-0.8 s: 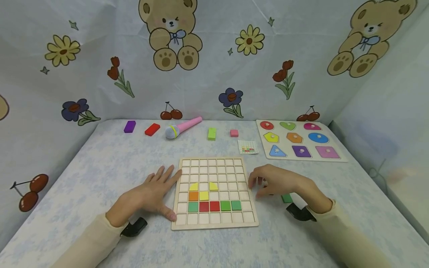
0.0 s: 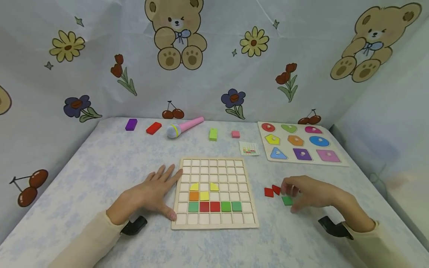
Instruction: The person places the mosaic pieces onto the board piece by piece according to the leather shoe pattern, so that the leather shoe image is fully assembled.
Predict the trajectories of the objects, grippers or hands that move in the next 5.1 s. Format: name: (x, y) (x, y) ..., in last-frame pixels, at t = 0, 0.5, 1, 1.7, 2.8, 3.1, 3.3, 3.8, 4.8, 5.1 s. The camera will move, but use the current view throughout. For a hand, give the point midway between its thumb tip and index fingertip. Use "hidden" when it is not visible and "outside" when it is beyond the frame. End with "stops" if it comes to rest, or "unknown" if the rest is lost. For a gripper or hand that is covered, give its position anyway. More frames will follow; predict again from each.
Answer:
green square mosaic tile: (287, 200) (274, 196) (224, 193) (214, 196) stops
red square mosaic tile: (269, 192) (269, 192) hidden hidden (268, 190) (264, 187) (254, 186) (231, 192) (225, 196) (225, 196)
right hand: (289, 205) (275, 202) (227, 197) (223, 201) (270, 194) (266, 192) (257, 190) (234, 196) (244, 197) (267, 193)

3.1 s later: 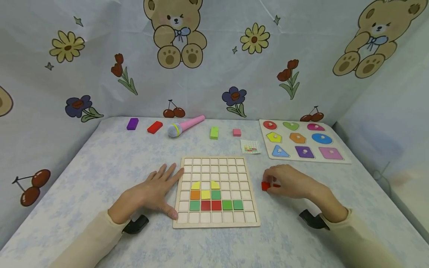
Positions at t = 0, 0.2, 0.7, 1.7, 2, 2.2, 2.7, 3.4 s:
red square mosaic tile: (265, 186) (256, 184) (233, 191) (226, 195) stops
red square mosaic tile: (276, 185) (276, 185) (276, 185) (276, 185) (276, 185) (277, 187) (275, 183) (234, 190)
right hand: (268, 190) (259, 189) (235, 195) (245, 196) (268, 192) (277, 194) (275, 186) (237, 190)

